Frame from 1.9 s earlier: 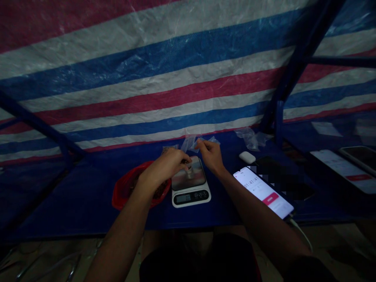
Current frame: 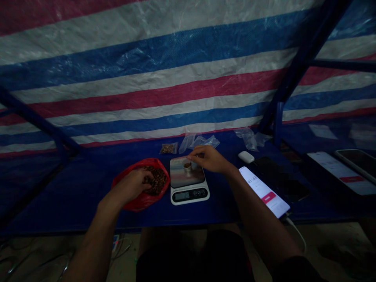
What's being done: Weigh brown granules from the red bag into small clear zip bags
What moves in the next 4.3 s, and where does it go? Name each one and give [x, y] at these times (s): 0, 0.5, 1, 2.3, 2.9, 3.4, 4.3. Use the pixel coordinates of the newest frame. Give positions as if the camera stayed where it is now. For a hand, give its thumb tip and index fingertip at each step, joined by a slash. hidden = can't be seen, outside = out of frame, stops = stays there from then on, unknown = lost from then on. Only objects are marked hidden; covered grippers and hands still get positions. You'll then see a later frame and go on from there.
right hand: [188, 156]/[189, 161] [205, 131]/[198, 145] [199, 136]/[195, 149] [194, 142]/[192, 153] stops

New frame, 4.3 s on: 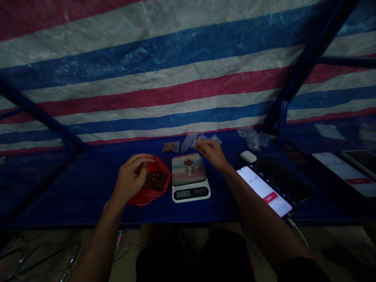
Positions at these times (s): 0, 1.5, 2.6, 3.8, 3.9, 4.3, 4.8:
left hand: [149, 165]/[157, 163] [159, 174]/[161, 174] [151, 180]/[154, 177] [154, 176]/[155, 176] [157, 173]/[158, 173] [183, 160]/[187, 160] [190, 158]/[195, 159]

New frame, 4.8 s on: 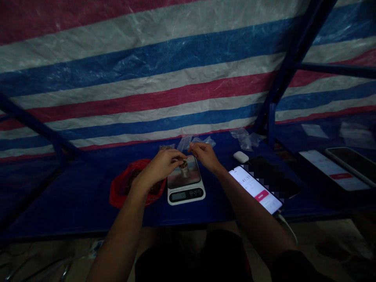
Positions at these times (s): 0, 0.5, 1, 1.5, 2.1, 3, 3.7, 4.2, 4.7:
small clear zip bag: [183, 143] [183, 143] [183, 143] [183, 142] [171, 145] [145, 169] [170, 171] [171, 171] [171, 168]
left hand: [184, 160]/[189, 161] [178, 175]/[178, 176] [177, 161]/[181, 162] [184, 144]/[180, 142] [172, 148]/[175, 142] [150, 173]/[153, 163] [179, 177]/[176, 162] [180, 175]/[177, 163] [182, 169]/[180, 162]
right hand: [190, 143]/[189, 153] [190, 143]/[189, 153] [191, 142]/[189, 152] [193, 141]/[190, 149] [193, 140]/[191, 149] [189, 160]/[185, 157] [181, 171]/[177, 164] [180, 173]/[176, 163] [175, 166]/[171, 157]

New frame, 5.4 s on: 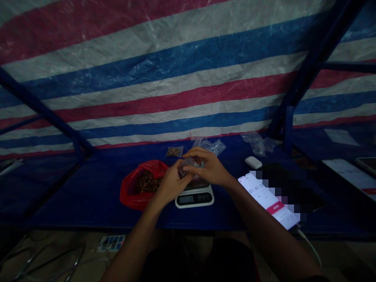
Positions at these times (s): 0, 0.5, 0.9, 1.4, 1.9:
small clear plastic cup: [189, 164] [189, 158] [190, 167] [191, 169] [189, 171]
small clear zip bag: [182, 170] [176, 166] [163, 156] [176, 151] [177, 158]
left hand: [193, 171]/[193, 165] [185, 165]/[184, 162] [171, 146]/[169, 145] [182, 151]/[176, 146] [157, 182]/[158, 180]
right hand: [184, 169]/[182, 158] [189, 165]/[189, 152] [191, 170]/[188, 161] [188, 165]/[188, 158] [193, 154]/[191, 155]

